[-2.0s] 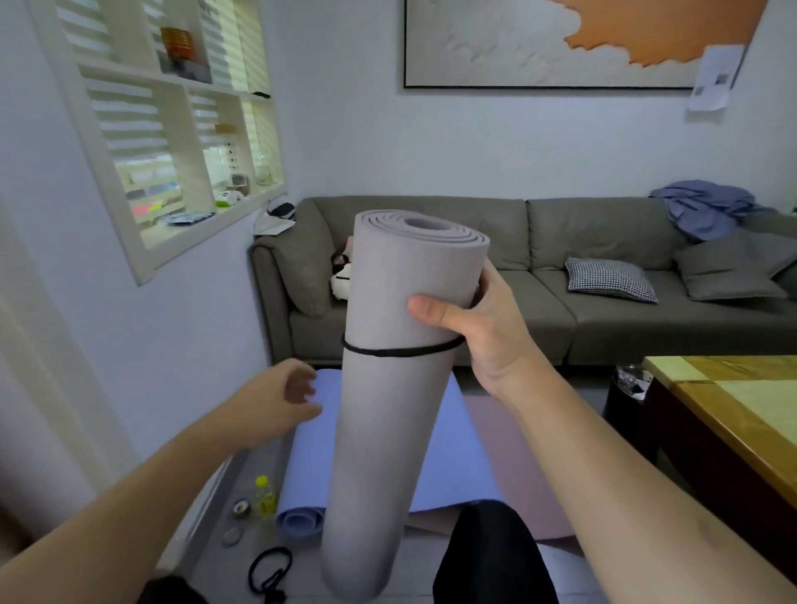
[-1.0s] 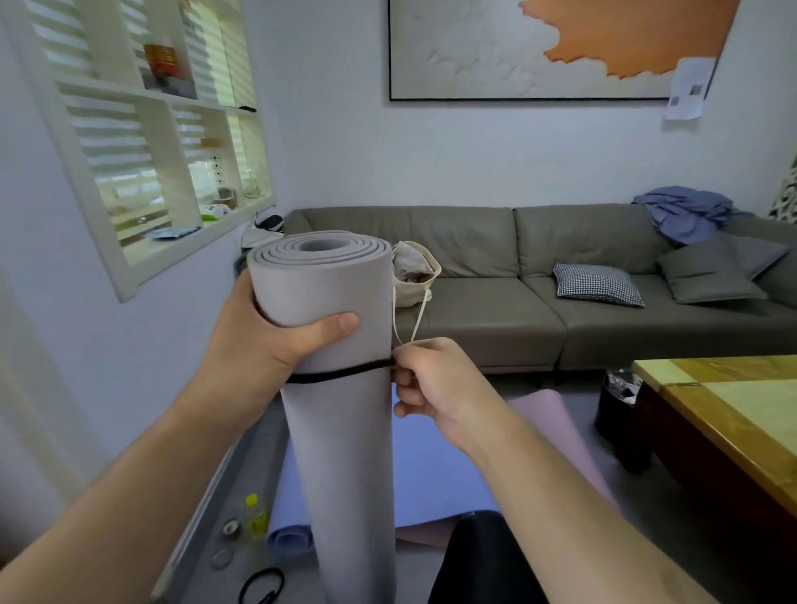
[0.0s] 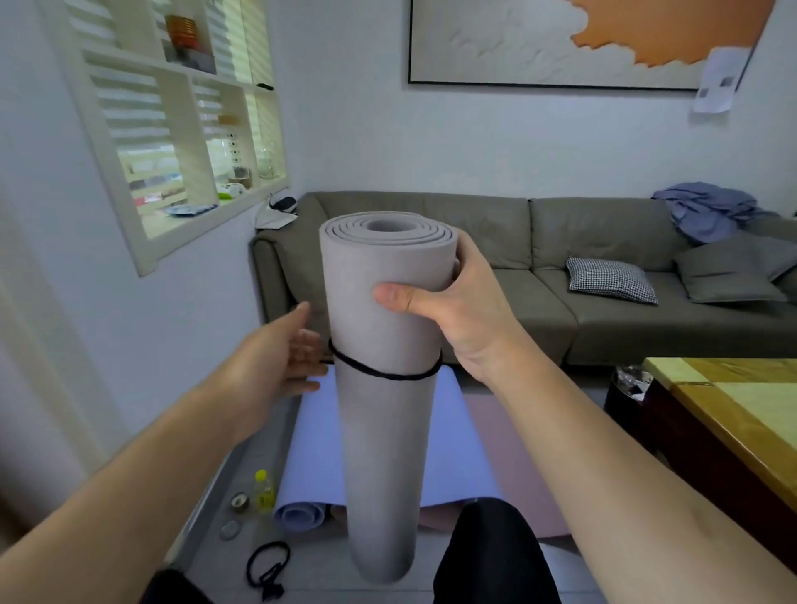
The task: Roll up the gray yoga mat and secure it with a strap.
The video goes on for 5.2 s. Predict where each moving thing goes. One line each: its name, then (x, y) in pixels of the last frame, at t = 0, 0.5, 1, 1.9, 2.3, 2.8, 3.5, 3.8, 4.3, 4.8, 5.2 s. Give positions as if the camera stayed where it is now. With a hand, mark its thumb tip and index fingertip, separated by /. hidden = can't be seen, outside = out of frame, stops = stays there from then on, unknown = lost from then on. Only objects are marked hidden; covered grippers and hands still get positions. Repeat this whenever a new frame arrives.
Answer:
gray yoga mat: (386, 399) (383, 394) (386, 390) (350, 416) (338, 428) (372, 421) (379, 382) (372, 401) (349, 416) (367, 392) (361, 384)
black elastic strap: (386, 375) (384, 385) (400, 384) (349, 392) (340, 422) (373, 420) (379, 380) (372, 398) (356, 415) (374, 397) (370, 405)
left hand: (315, 311)/(327, 349) (324, 382)/(325, 397) (385, 379)/(344, 309) (367, 326)/(328, 285) (358, 337)/(319, 303) (303, 350)/(320, 361) (289, 494)/(275, 515) (308, 360)/(300, 332) (381, 338)/(301, 292) (394, 314)/(324, 270) (408, 313)/(332, 250)
right hand: (377, 300)/(410, 240) (380, 304)/(413, 244) (366, 294)/(423, 239) (403, 355)/(400, 363) (403, 368)/(406, 369) (357, 333)/(386, 266) (395, 268)/(424, 233) (375, 290)/(418, 254) (417, 296)/(399, 295) (415, 355)/(420, 369) (413, 417)/(415, 425)

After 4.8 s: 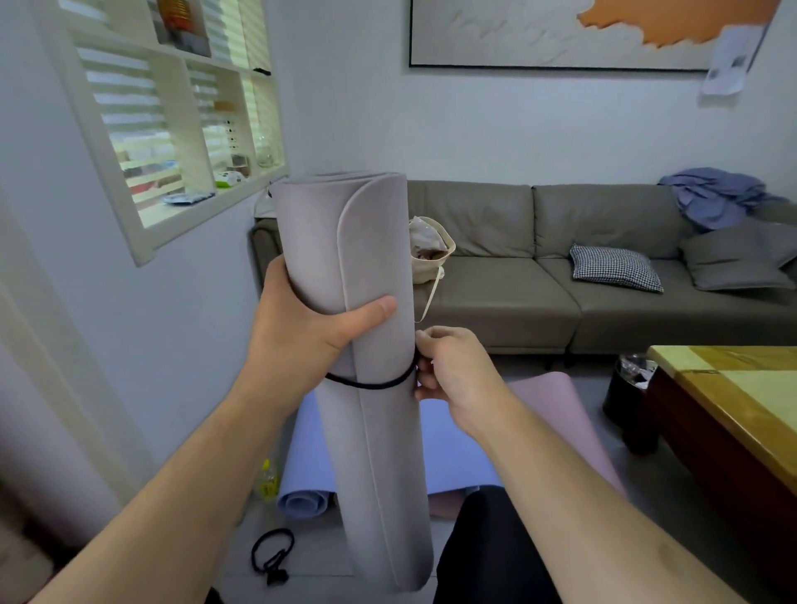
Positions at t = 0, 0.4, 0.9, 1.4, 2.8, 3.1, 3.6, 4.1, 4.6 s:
gray yoga mat: (366, 380) (360, 372) (387, 369) (389, 367) (333, 378) (272, 398) (76, 483) (26, 528) (38, 525)
black elastic strap: (374, 386) (371, 394) (387, 375) (388, 385) (337, 445) (265, 478) (75, 540) (30, 566) (49, 559)
left hand: (393, 300)/(320, 255) (408, 298)/(329, 233) (319, 241)/(344, 248) (333, 339)/(328, 348) (351, 374)/(314, 323) (289, 427)/(257, 355) (92, 480)/(31, 423) (36, 492)/outside (28, 497)/outside
right hand: (416, 343)/(421, 357) (414, 406)/(416, 414) (378, 319)/(411, 252) (386, 335)/(418, 277) (412, 392)/(409, 400) (276, 374)/(306, 300) (77, 483)/(95, 402) (45, 492)/(38, 440) (73, 496)/(38, 433)

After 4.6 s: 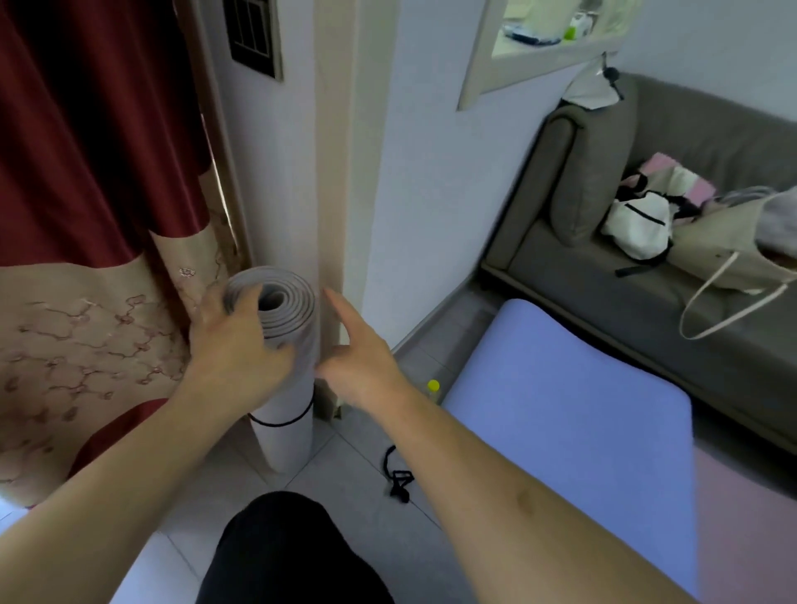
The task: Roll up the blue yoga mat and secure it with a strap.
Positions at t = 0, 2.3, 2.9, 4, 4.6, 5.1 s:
black elastic strap: (283, 423) hidden hidden hidden (308, 522) (308, 522)
blue yoga mat: (573, 430) outside outside outside outside outside
left hand: (286, 346)/(262, 291) outside outside outside outside outside
right hand: (318, 366)/(317, 282) outside outside outside outside unknown

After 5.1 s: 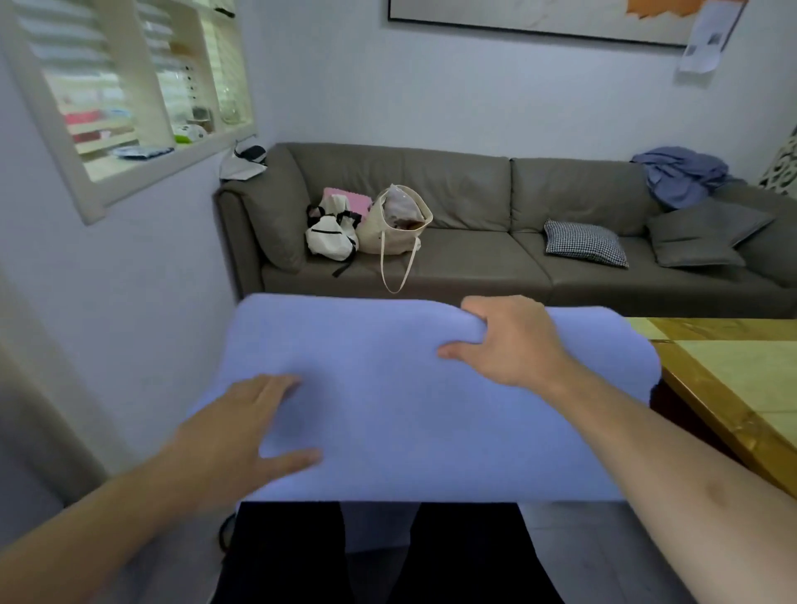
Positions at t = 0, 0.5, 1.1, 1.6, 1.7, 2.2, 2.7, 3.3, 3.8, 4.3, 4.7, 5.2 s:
blue yoga mat: (417, 401) (397, 472) (414, 464) (395, 369) (387, 396) (372, 443) (343, 464) (335, 497) (356, 506) stops
left hand: (317, 456)/(300, 384) (330, 509)/(350, 444) (302, 413)/(329, 422) (338, 379)/(324, 309) (343, 425)/(347, 338) (289, 472)/(312, 448) (314, 519)/(305, 429) (320, 556)/(283, 545) (344, 585)/(308, 558) (315, 566)/(318, 556) (319, 598)/(304, 565) (310, 547)/(301, 542)
right hand: (438, 348)/(486, 333) (439, 497)/(445, 492) (475, 504)/(460, 476) (475, 390)/(443, 376) (472, 423)/(440, 416) (423, 467)/(436, 420) (399, 454)/(397, 447) (390, 548)/(405, 515) outside/(444, 576) (431, 572)/(429, 550) (424, 547)/(425, 540) (413, 554)/(422, 532)

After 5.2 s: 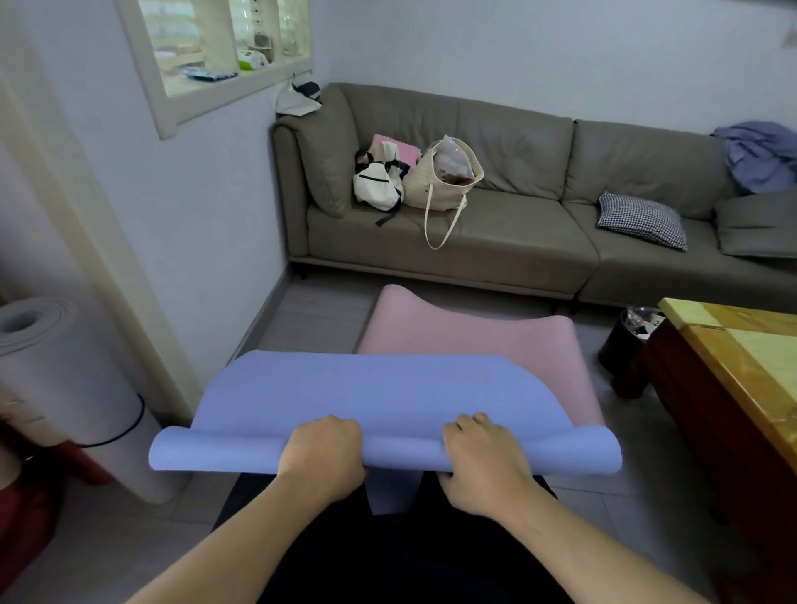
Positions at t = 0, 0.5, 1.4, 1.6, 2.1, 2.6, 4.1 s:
left hand: (355, 451)/(347, 446) (346, 492)/(344, 469) (335, 515)/(344, 481) (344, 511)/(350, 477) (358, 455)/(357, 446) (347, 507)/(351, 475) (370, 436)/(359, 419)
right hand: (446, 473)/(456, 456) (463, 465)/(458, 459) (454, 465)/(449, 455) (449, 466)/(449, 458) (450, 499)/(442, 468) (442, 465)/(438, 458) (455, 468)/(444, 443)

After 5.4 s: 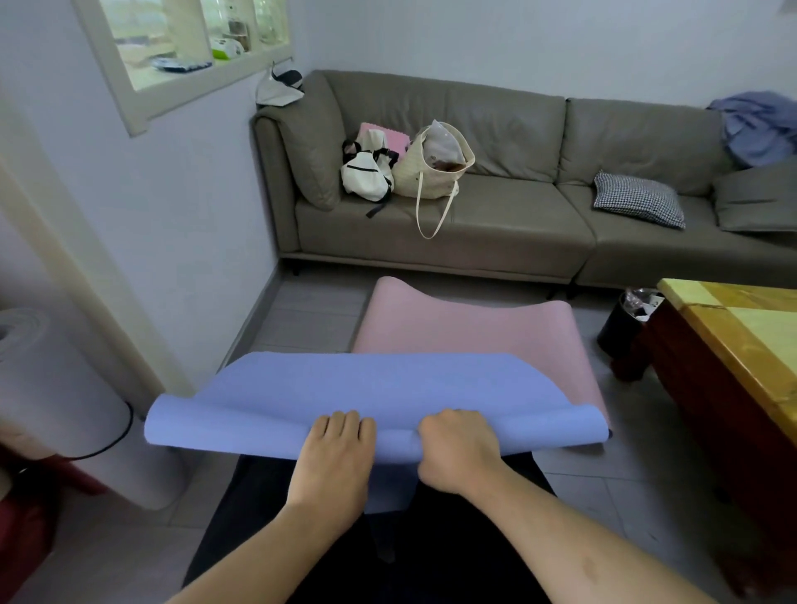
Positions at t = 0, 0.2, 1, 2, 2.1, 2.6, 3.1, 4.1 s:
left hand: (333, 486)/(351, 458) (351, 467)/(353, 448) (358, 447)/(349, 425) (330, 421)/(320, 405) (332, 428)/(317, 410) (333, 442)/(314, 415) (338, 436)/(319, 401) (347, 412)/(332, 419)
right hand: (436, 452)/(433, 445) (443, 467)/(433, 450) (434, 461)/(426, 441) (468, 422)/(459, 407) (469, 427)/(461, 411) (466, 439)/(460, 430) (454, 439)/(462, 415) (439, 415)/(460, 420)

